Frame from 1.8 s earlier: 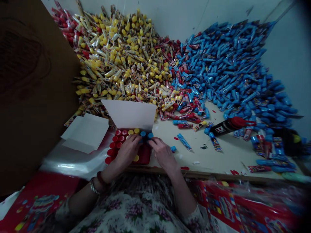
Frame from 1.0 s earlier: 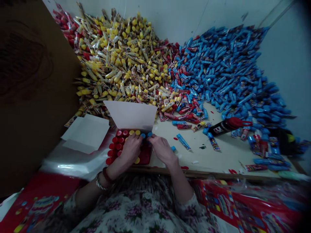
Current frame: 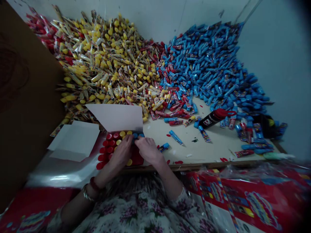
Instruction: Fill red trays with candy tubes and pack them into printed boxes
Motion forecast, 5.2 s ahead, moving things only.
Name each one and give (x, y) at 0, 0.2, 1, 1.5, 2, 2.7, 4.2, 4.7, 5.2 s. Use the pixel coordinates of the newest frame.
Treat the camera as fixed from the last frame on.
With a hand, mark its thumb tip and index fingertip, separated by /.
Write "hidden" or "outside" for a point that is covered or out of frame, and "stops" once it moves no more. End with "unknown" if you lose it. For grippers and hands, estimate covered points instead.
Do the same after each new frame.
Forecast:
blue candy tube: (164, 148) (164, 148) (164, 148) (165, 145) (161, 159) (132, 147) hidden hidden (133, 146)
blue candy tube: (176, 138) (176, 138) (174, 136) (175, 136) (176, 135) (148, 148) hidden (142, 145) (142, 145)
blue candy tube: (171, 120) (171, 120) (171, 120) (168, 121) (178, 140) hidden (189, 130) (185, 128) (152, 135)
blue candy tube: (205, 134) (205, 134) (205, 134) (205, 134) (205, 134) (205, 134) (205, 134) (196, 138) (175, 142)
left hand: (131, 144)/(136, 141) (130, 145)/(135, 145) (152, 152)/(156, 148) (165, 152)/(168, 145) (160, 166)/(164, 148) (133, 149)/(134, 147) unknown
right hand: (142, 143)/(137, 145) (148, 142)/(142, 140) (171, 133)/(173, 128) (170, 122)/(167, 119) (172, 138)/(175, 131) (146, 148)/(143, 143) (186, 127)/(189, 123) (184, 132)/(187, 125) (178, 145)/(175, 139)

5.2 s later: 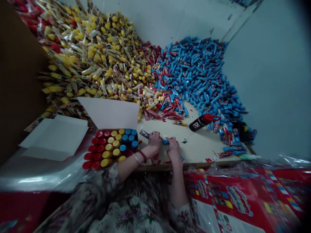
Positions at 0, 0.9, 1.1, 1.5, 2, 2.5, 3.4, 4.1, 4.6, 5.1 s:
blue candy tube: (145, 134) hidden hidden hidden hidden hidden (125, 150) stops
blue candy tube: (166, 142) (138, 155) (137, 157) (132, 154) (131, 151) stops
blue candy tube: hidden hidden (159, 155) (156, 154) (166, 127) (154, 137) (130, 160) (130, 168) (130, 160) hidden
blue candy tube: hidden hidden hidden hidden hidden hidden (155, 175) (146, 172) (139, 167) (148, 167)
left hand: (157, 139)/(159, 140) (121, 154)/(125, 152) (120, 153)/(126, 153) (121, 153)/(125, 154) (125, 154)/(129, 154) (125, 155)/(130, 142) (105, 166)/(107, 153) (114, 170)/(120, 167) (95, 160)/(92, 145) (111, 158)/(111, 144)
right hand: (170, 145)/(166, 139) (138, 156)/(132, 154) (142, 157)/(131, 155) (137, 156)/(128, 153) (160, 123)/(159, 121) (160, 109)/(160, 105) (136, 170)/(131, 161) (133, 173)/(133, 168) (137, 163)/(132, 159) (126, 163)/(125, 163)

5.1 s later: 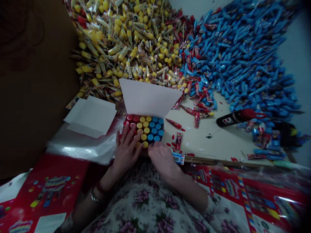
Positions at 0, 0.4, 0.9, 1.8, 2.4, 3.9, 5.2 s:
blue candy tube: hidden hidden hidden (160, 147) (148, 144) hidden (149, 155)
blue candy tube: (177, 157) (174, 151) (179, 156) (168, 144) (158, 145) (156, 151) (156, 152)
left hand: (141, 143)/(142, 131) (139, 144)/(147, 138) (142, 151)/(148, 147) (149, 149)/(152, 143) (124, 150)/(124, 138) (155, 165)/(159, 152) (119, 147)/(122, 142)
right hand: (155, 150)/(152, 149) (152, 148)/(150, 149) (158, 148)/(154, 147) (167, 145)/(165, 142) (164, 148)/(157, 146) (173, 112)/(165, 113) (160, 146)/(156, 141)

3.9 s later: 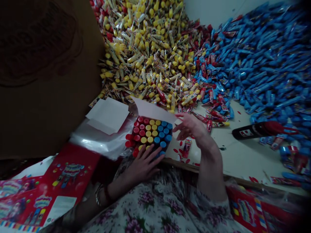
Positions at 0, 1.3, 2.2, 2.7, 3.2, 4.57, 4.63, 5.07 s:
red printed candy box with lid: (151, 136) (151, 139) (153, 137) (153, 137) (155, 147) (152, 145) (153, 143) (153, 147)
clear plastic bag: hidden hidden hidden hidden (100, 139) (100, 139) (100, 139) (110, 136)
blue candy tube: hidden (154, 157) (156, 154) (165, 147) (173, 143) (169, 143) (169, 140) (171, 141)
blue candy tube: (162, 153) (161, 155) (163, 153) (171, 144) (173, 136) (169, 137) (170, 134) (172, 135)
left hand: (159, 168)/(164, 155) (128, 145)/(130, 140) (139, 136)/(143, 133) (135, 117)/(145, 117) unknown
right hand: (181, 116)/(173, 117) (166, 150)/(163, 144) (169, 151)/(167, 143) unknown

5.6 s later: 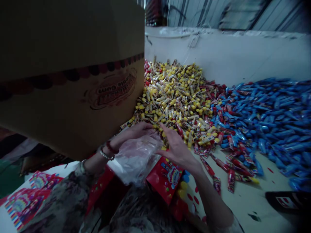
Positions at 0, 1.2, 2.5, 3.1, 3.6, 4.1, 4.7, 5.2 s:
clear plastic bag: (136, 155) (198, 124) (185, 148) (185, 156) (182, 159) (179, 157) (182, 153) (184, 153)
left hand: (153, 131)/(152, 134) (182, 102)/(177, 102) (165, 148)/(164, 147) unknown
right hand: (155, 150)/(159, 127) (200, 102)/(205, 102) (200, 170)/(201, 169) (197, 178)/(196, 179) (190, 186)/(193, 189) (190, 187)/(190, 186) (196, 173)/(193, 174) (197, 179)/(192, 175)

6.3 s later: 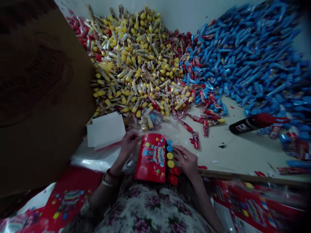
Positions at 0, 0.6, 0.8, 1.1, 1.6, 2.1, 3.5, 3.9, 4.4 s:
red printed candy box with lid: (155, 159) (155, 162) (154, 159) (156, 159) (173, 149) (171, 149) stops
clear plastic bag: (155, 134) (156, 147) (155, 152) (156, 156) (173, 142) (169, 144) (166, 145) (164, 146) (162, 148)
left hand: (141, 137)/(138, 140) (132, 166)/(136, 165) (130, 183)/(135, 178) (125, 183)/(131, 180) (148, 118)/(149, 121) (155, 125)/(151, 119) (151, 127)/(154, 129) (149, 126)/(153, 128) (151, 129)/(154, 130)
right hand: (176, 150)/(172, 147) (183, 167)/(178, 162) (186, 178)/(183, 172) (192, 182)/(188, 176) (213, 121)/(209, 118) (156, 116)/(156, 118) (152, 127)/(150, 125) (168, 109)/(161, 106) (154, 128)/(150, 127)

